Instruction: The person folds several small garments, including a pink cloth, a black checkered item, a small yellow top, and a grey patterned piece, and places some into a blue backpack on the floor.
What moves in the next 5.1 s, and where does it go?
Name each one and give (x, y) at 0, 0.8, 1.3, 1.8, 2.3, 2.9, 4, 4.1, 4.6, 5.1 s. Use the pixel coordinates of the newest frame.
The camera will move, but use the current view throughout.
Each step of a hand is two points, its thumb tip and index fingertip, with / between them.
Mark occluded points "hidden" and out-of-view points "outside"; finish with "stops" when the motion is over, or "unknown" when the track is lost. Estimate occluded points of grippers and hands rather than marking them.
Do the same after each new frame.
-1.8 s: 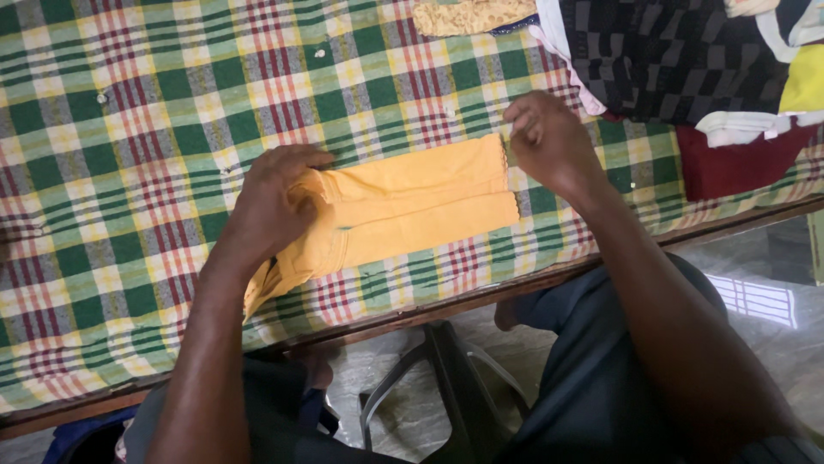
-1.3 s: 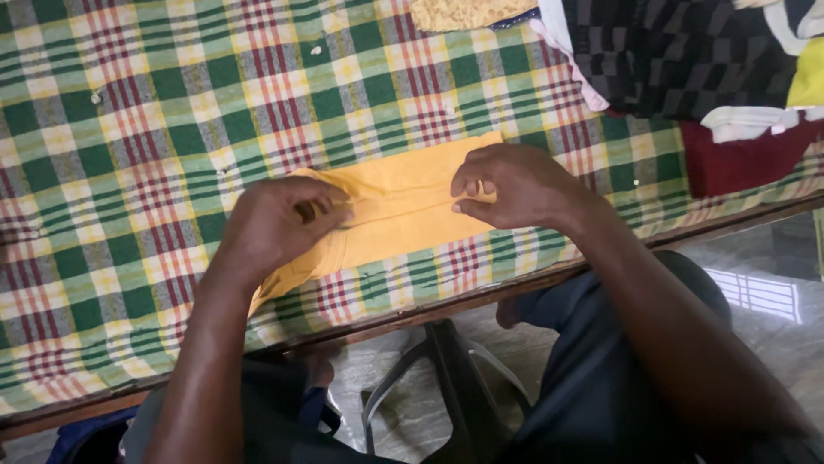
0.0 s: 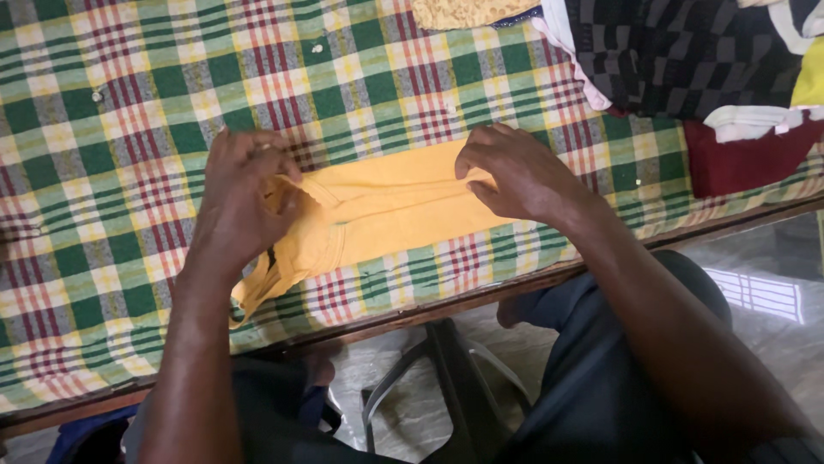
left hand: (292, 196)/(295, 191) (348, 217)/(342, 207) (379, 217)/(364, 153) (246, 228)/(239, 202) (268, 250)/(259, 224) (286, 242)/(288, 211) (293, 233)/(281, 197) (267, 217)/(273, 178) (232, 230)/(262, 198) (277, 320)/(264, 300)
right hand: (476, 189)/(468, 175) (462, 178)/(465, 169) (413, 211)/(408, 155) stops

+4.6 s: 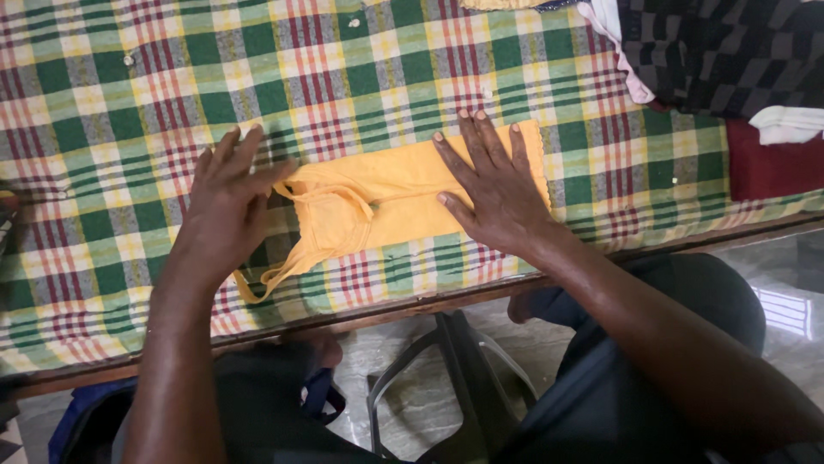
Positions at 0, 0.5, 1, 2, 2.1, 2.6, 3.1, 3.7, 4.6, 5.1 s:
left hand: (259, 201)/(291, 170) (299, 294)/(286, 273) (268, 254)/(248, 260) (273, 264)/(270, 255) (285, 264)/(285, 248) (279, 280)/(270, 271) (274, 278)/(256, 285) (235, 300)/(207, 267) (232, 269)/(234, 259) (303, 206)/(312, 206)

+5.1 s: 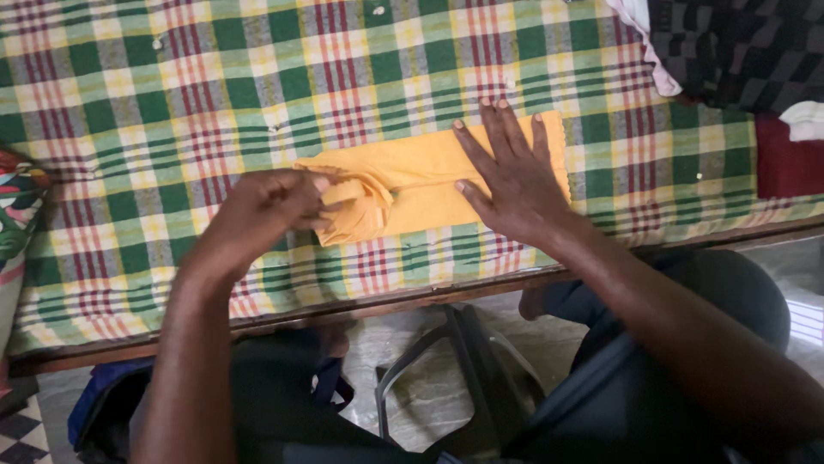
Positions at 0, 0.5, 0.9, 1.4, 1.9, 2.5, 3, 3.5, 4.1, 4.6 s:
small yellow top: (430, 182) (431, 182) (432, 182) (434, 181) (432, 180) (443, 185) (439, 179) (445, 187) (403, 176) (417, 169)
left hand: (326, 187)/(334, 189) (357, 202)/(376, 183) (370, 212)/(375, 181) (369, 209)/(378, 188) (385, 210)/(386, 191) (363, 153)/(364, 144) (285, 104)/(296, 101) (433, 171)/(441, 138) (472, 186)/(455, 161) (414, 176)/(412, 150)
right hand: (460, 185)/(461, 125) (459, 184)/(459, 124) (458, 186)/(459, 125) (459, 186)/(460, 126) (458, 186)/(458, 127) (514, 122)/(538, 59) (533, 142)/(553, 122) (521, 148)/(521, 123) (484, 141)/(467, 136) (461, 180)/(446, 129)

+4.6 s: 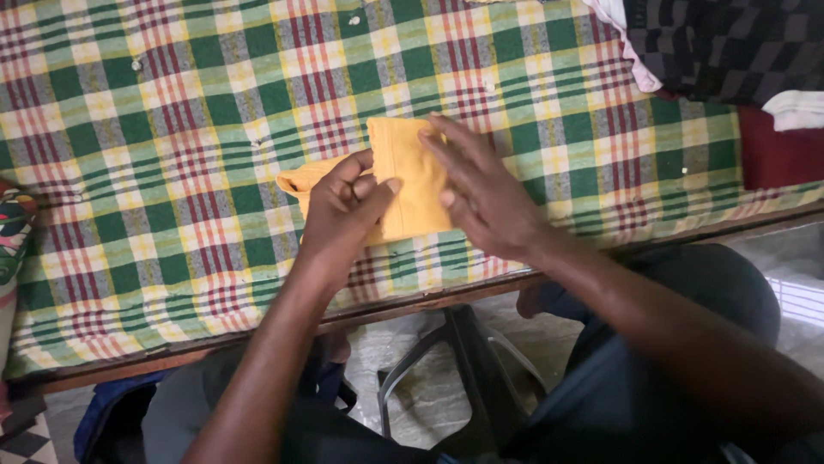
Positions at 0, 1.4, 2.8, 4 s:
small yellow top: (402, 178) (353, 195) (311, 224) outside
left hand: (399, 185)/(397, 159) (299, 212)/(260, 165) (260, 210)/(317, 185) outside
right hand: (446, 188)/(430, 138) (408, 242)/(383, 191) (363, 267)/(355, 242) outside

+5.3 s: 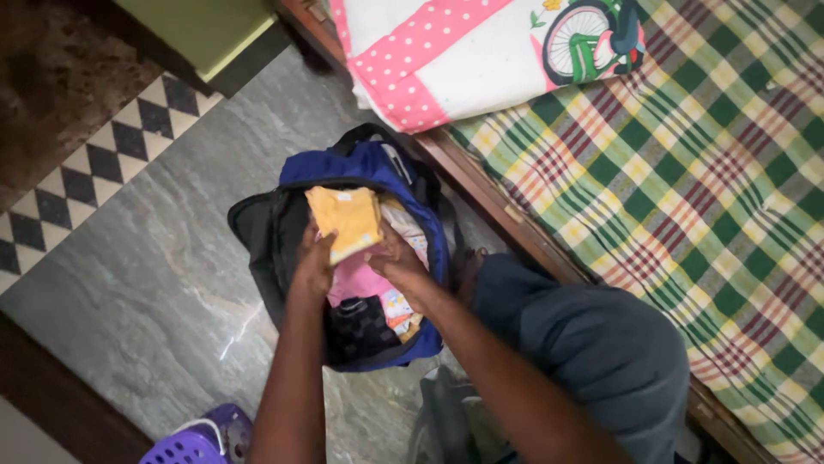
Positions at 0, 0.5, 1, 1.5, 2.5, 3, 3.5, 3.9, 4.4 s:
left hand: (336, 234)/(322, 218) (355, 264)/(329, 241) (567, 339)/(574, 292) outside outside outside (740, 416)/(741, 426) outside outside
right hand: (369, 260)/(378, 221) (377, 268)/(381, 235) (755, 401)/(767, 355) outside outside outside outside outside outside

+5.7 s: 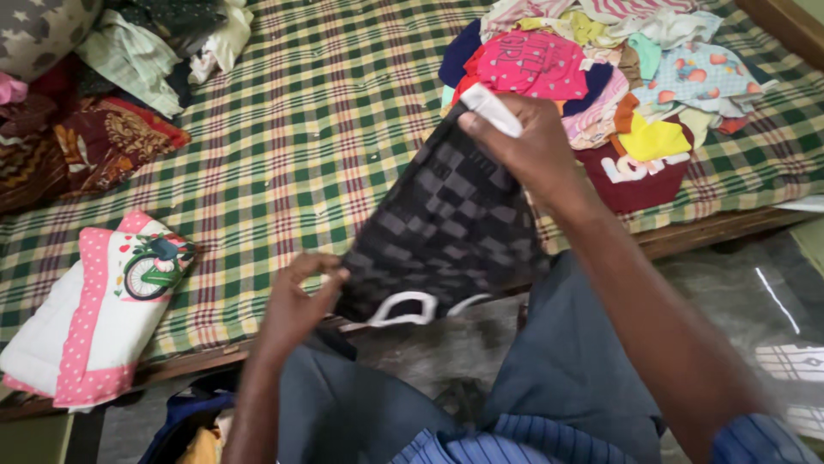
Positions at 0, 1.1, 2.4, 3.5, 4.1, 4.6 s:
black checkered vest with white trim: (444, 229) (393, 234) (389, 233) (375, 202) (376, 211) (371, 206)
left hand: (345, 274)/(337, 264) (274, 229)/(268, 204) (308, 299)/(308, 285) (273, 173)/(254, 159) (312, 286)/(316, 266) (304, 277)/(301, 268)
right hand: (465, 124)/(467, 126) (462, 171)/(473, 145) (457, 279)/(444, 262) (449, 123)/(452, 101) (464, 239)/(450, 229) (460, 223)/(456, 220)

